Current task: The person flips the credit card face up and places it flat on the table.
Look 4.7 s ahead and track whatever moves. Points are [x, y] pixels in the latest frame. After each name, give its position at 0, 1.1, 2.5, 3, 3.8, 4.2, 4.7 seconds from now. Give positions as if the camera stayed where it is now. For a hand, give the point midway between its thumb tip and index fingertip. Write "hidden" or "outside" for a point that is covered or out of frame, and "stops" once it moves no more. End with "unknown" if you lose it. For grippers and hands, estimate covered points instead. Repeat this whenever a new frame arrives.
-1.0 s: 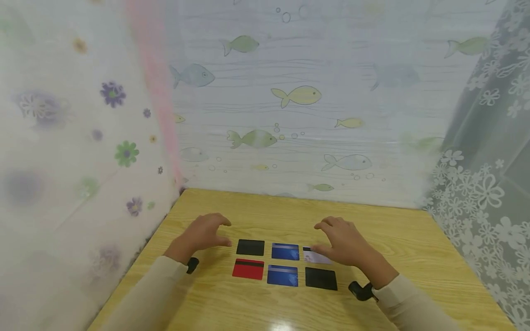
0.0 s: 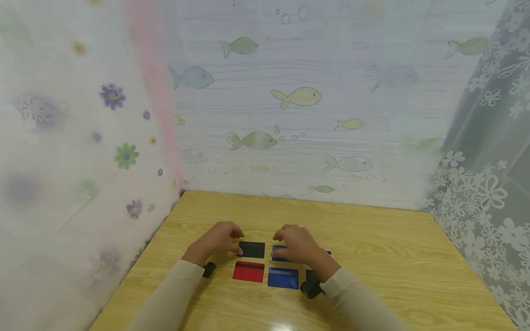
black VIP card: [252, 249] [252, 249] [251, 242] [253, 235] [252, 233] [254, 229] [250, 234]
left hand: [242, 244] [240, 250] [240, 241] [242, 233] [244, 231] [246, 238] [242, 241]
right hand: [270, 247] [258, 251] [254, 247] [249, 239] stops

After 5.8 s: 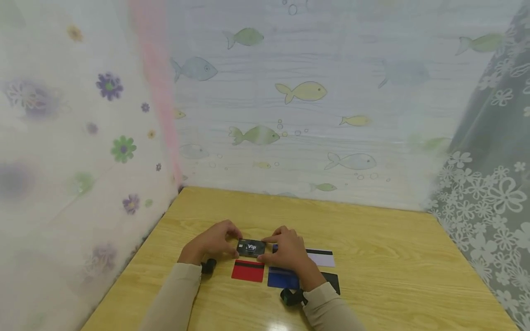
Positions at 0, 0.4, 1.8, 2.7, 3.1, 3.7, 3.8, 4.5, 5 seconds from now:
blue VIP card: [276, 249] [276, 249] [276, 249] [276, 249] [276, 249] [276, 249] [276, 249] [288, 249] [288, 251]
left hand: [238, 246] [238, 247] [238, 248] [261, 245] [272, 246] [272, 250] stops
right hand: [257, 247] [257, 249] [257, 251] [275, 247] [286, 246] [290, 252] stops

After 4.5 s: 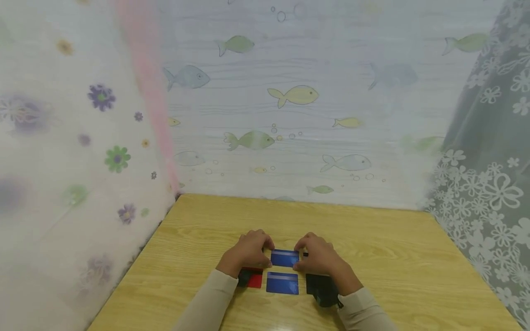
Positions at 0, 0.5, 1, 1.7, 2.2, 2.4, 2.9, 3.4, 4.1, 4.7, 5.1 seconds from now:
blue VIP card: [285, 258] [285, 259] [285, 259] [285, 259] [285, 257] [285, 257] [284, 254] [287, 252] [287, 250] [285, 248] [283, 244]
left hand: [270, 258] [270, 258] [271, 257] [271, 258] [272, 256] [272, 256] [271, 252] [274, 252] [278, 246] [278, 247] [279, 255]
right hand: [291, 260] [291, 259] [292, 261] [292, 259] [291, 259] [291, 260] [290, 255] [288, 254] [280, 252] [280, 249] [279, 245]

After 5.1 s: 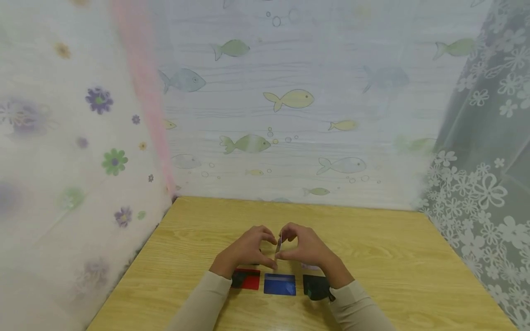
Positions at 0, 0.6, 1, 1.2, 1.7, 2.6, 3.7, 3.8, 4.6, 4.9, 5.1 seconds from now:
blue VIP card: [279, 245] [280, 247] [281, 250] [281, 251] [281, 256] [280, 261] [282, 263] [281, 263] [289, 264] stops
left hand: [275, 256] [272, 257] [270, 256] [270, 256] [268, 259] [267, 262] [268, 263] [268, 262] [287, 258] [295, 260] [298, 261]
right hand: [275, 246] [279, 248] [284, 251] [285, 252] [286, 258] [285, 263] [286, 263] [287, 262] [308, 259] [318, 259] [321, 259]

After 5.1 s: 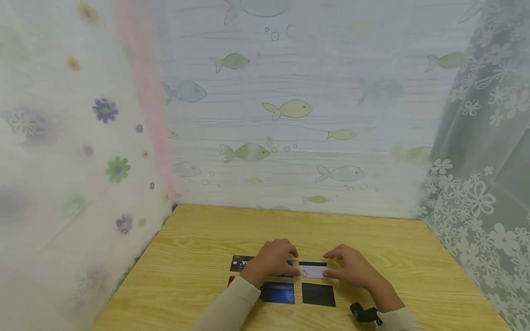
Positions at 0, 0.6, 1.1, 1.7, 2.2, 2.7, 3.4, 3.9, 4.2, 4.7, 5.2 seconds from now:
pale pink floral card: [313, 269] [313, 269] [314, 270] [315, 271] [315, 270] [315, 270] [317, 269] [318, 265] [317, 261] [316, 257] [317, 255]
left hand: [297, 267] [302, 270] [302, 271] [302, 272] [302, 272] [303, 270] [306, 268] [308, 264] [308, 259] [307, 255] [308, 251]
right hand: [320, 265] [320, 268] [320, 269] [320, 271] [320, 270] [321, 271] [321, 270] [319, 269] [317, 265] [310, 258] [311, 256]

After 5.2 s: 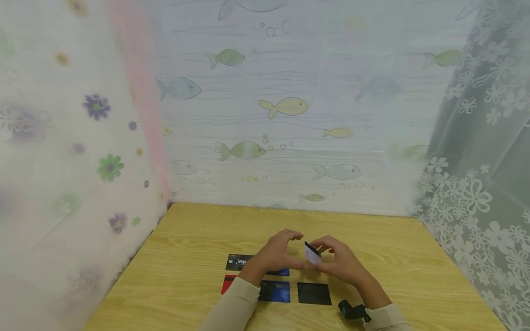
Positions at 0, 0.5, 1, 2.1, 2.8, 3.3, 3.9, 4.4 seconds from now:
pale pink floral card: [313, 254] [314, 251] [314, 253] [312, 259] [311, 268] stops
left hand: [304, 250] [306, 256] [306, 258] [301, 262] [299, 272] stops
right hand: [307, 255] [310, 253] [311, 253] [318, 257] [319, 267] stops

